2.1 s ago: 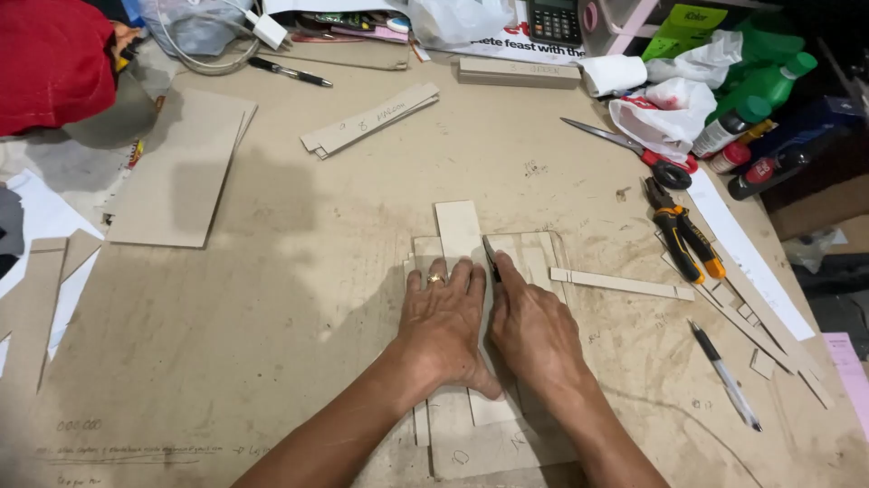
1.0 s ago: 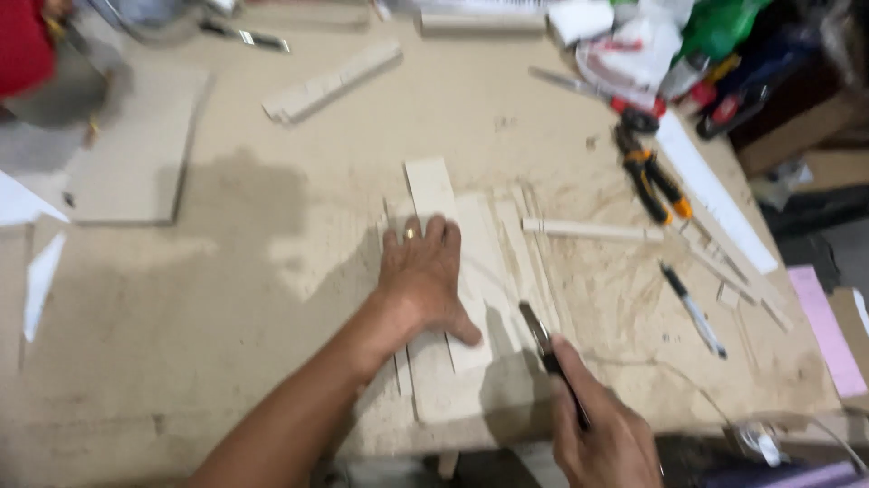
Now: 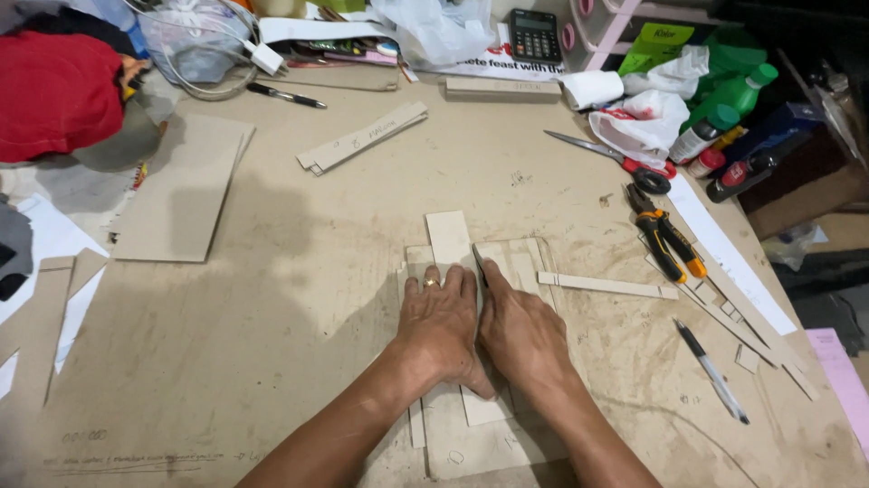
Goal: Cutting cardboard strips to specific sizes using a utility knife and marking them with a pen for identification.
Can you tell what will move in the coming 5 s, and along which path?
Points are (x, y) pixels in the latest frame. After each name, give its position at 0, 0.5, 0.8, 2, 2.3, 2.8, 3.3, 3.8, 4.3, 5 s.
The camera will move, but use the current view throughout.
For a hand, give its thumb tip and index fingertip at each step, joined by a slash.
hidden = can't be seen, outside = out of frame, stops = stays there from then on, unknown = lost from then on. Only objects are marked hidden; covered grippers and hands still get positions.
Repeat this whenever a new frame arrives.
utility knife: (482, 268) (512, 388) (527, 447) (481, 270) (484, 281) (520, 422) (523, 449) (491, 274) (479, 274) (584, 381)
right hand: (488, 299)/(483, 265) (520, 431)/(516, 374) outside/(538, 438) (492, 295)/(486, 265) (498, 303)/(488, 275) (538, 466)/(527, 417) (533, 471)/(535, 435) (502, 300)/(497, 262) (488, 294)/(481, 266) (565, 409)/(575, 364)

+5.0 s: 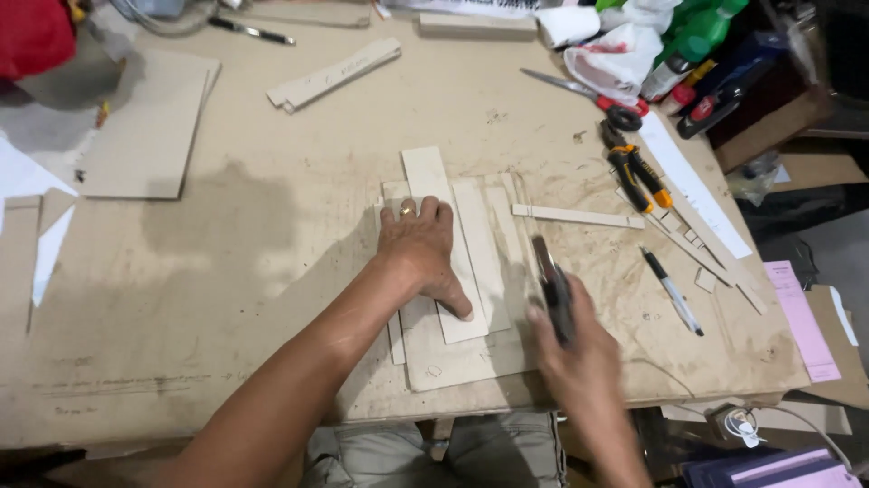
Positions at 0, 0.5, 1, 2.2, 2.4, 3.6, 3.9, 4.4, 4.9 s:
utility knife: (554, 289) (556, 278) (577, 290) (604, 323) stops
grey pen with black tip: (671, 290) (671, 290) (671, 290) (559, 306) (541, 303) (536, 290) (529, 292) (525, 288) (526, 285)
cardboard strip labelled with a 7: hidden hidden (438, 277) (471, 304) (472, 302) (465, 313) stops
plain narrow cardboard offcut: (482, 255) (503, 249) (487, 232) stops
left hand: (468, 321)/(442, 218) (474, 291)/(456, 234) (420, 344)/(416, 300) (449, 364)/(434, 300) (441, 359)/(432, 319) (433, 365)/(427, 338) stops
right hand: (536, 315)/(547, 277) (514, 305)/(533, 281) (590, 311)/(588, 285) (526, 302)/(520, 295) (504, 307)/(498, 313) (505, 294)/(493, 292) (494, 299)/(487, 304) stops

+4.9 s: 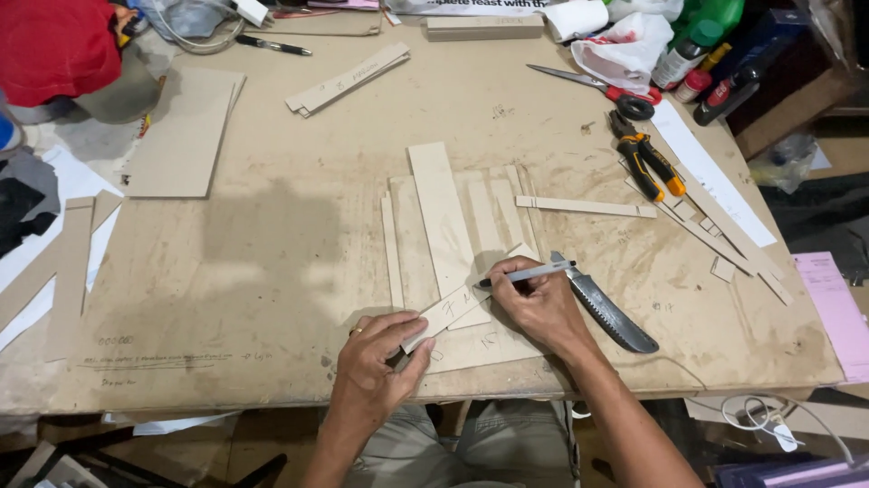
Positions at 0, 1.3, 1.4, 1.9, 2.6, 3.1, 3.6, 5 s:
grey pen with black tip: (527, 272) (544, 266) (550, 261) (557, 258) (566, 253) (694, 276) (754, 285) (745, 363)
cardboard strip labelled with a 7: (466, 297) (462, 299) (464, 299) (464, 299) (464, 300) (466, 276) (349, 27) (346, 77)
left hand: (432, 347)/(426, 324) (431, 349)/(423, 326) (430, 348)/(424, 326) (429, 346)/(422, 326) (429, 347)/(424, 326) (406, 323)/(400, 300) (316, 77)/(308, 65) (422, 298)/(406, 259)
right hand: (497, 282)/(488, 285) (505, 276)/(499, 283) (507, 274)/(500, 282) (513, 269)/(505, 276) (518, 264)/(510, 273) (639, 262)/(639, 261) (723, 278)/(715, 275) (571, 332)/(569, 312)

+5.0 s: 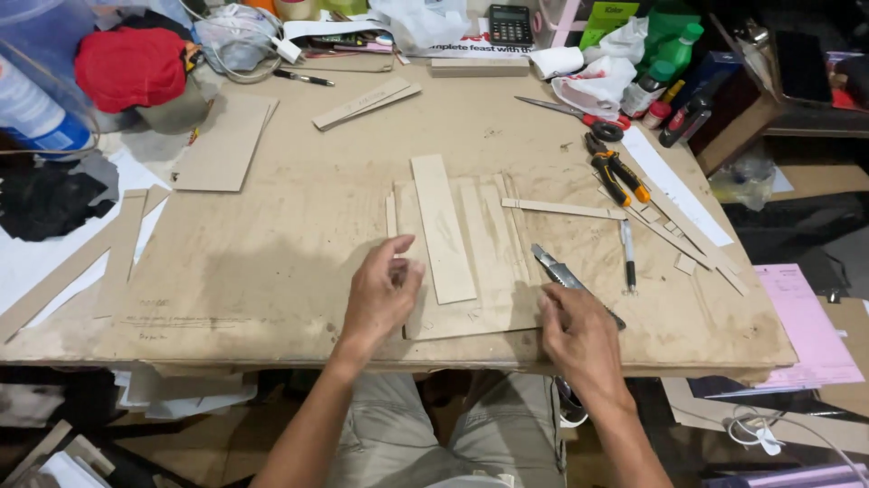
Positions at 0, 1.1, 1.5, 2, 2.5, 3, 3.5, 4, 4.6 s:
wide cardboard strip: (443, 228) (454, 208) (413, 220) (442, 230) (447, 236) (447, 236) (447, 236) (445, 237) (318, 250)
plain narrow cardboard offcut: (477, 237) (477, 237) (461, 259) (675, 234) (674, 243) stops
narrow cardboard strip with line marks: (563, 207) (563, 207) (563, 207) (563, 207) (563, 207) (558, 169) hidden hidden hidden
stained cardboard cutting board: (463, 253) (463, 253) (463, 253) (463, 253) (463, 253) (463, 253) (463, 253) (471, 257) (356, 275)
left hand: (418, 266)/(406, 237) (418, 282)/(414, 271) (396, 274)/(403, 260) (459, 314)/(460, 301) (400, 311)/(389, 279) (394, 314)/(384, 287) (396, 292)/(393, 270) (412, 301)/(387, 269) (253, 249)/(241, 241)
right hand: (546, 305)/(546, 290) (512, 301)/(516, 287) (481, 290)/(490, 259) (683, 291)/(686, 275) (585, 301)/(586, 293) (585, 208)/(576, 187) (628, 245)/(636, 238) (543, 311)/(561, 278) (425, 330)/(434, 296)

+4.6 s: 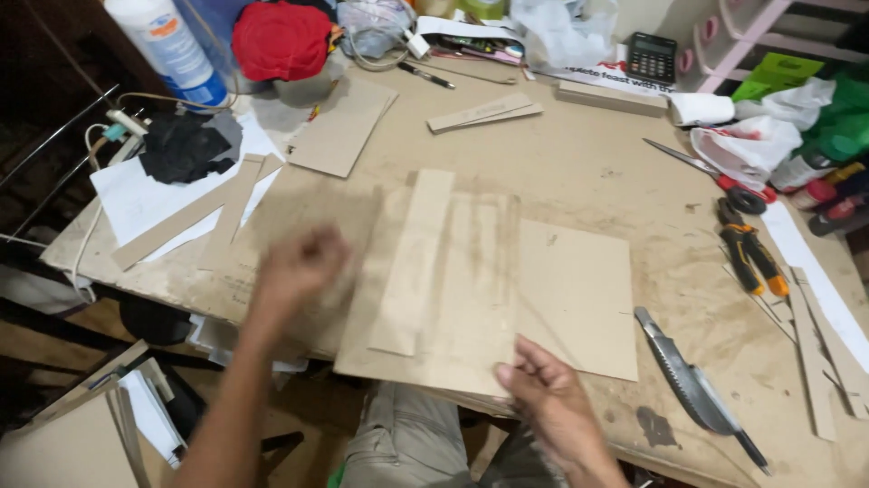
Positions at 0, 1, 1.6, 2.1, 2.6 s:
wide cardboard strip: (413, 260) (343, 238) (331, 244) (390, 223) (363, 251)
stained cardboard cutting board: (434, 287) (352, 266) stops
rectangular cardboard sheet: (341, 126) (446, 234) (403, 284) (390, 270) (390, 270)
left hand: (354, 246)/(341, 233) (430, 307)/(404, 257) (319, 255)/(299, 235) (397, 318)/(351, 285) (359, 290)/(324, 264)
right hand: (503, 374)/(514, 336) (445, 290)/(456, 290) (433, 290)/(440, 259) (806, 392)/(820, 370) (769, 423)/(757, 410)

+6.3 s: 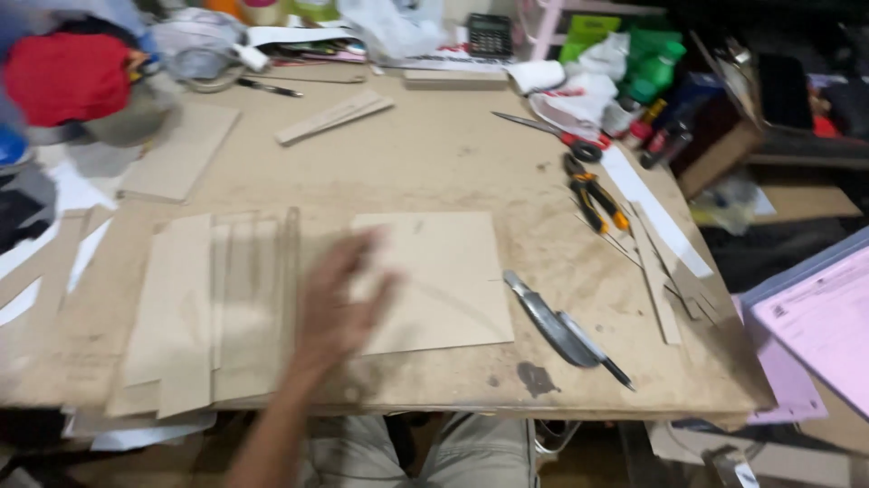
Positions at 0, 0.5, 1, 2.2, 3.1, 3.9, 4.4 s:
square cardboard sheet: (432, 281) (432, 281) (432, 281) (432, 281) (390, 279) (382, 279) (382, 279)
pad of pink forms: hidden (638, 277) (458, 176) (527, 285) (493, 289) (525, 286) (471, 279)
left hand: (397, 275)/(378, 235) (522, 292)/(504, 209) (411, 176)/(410, 56) (331, 282)/(323, 262) (337, 292)/(330, 265) (362, 300)/(356, 268) (374, 353)/(377, 329)

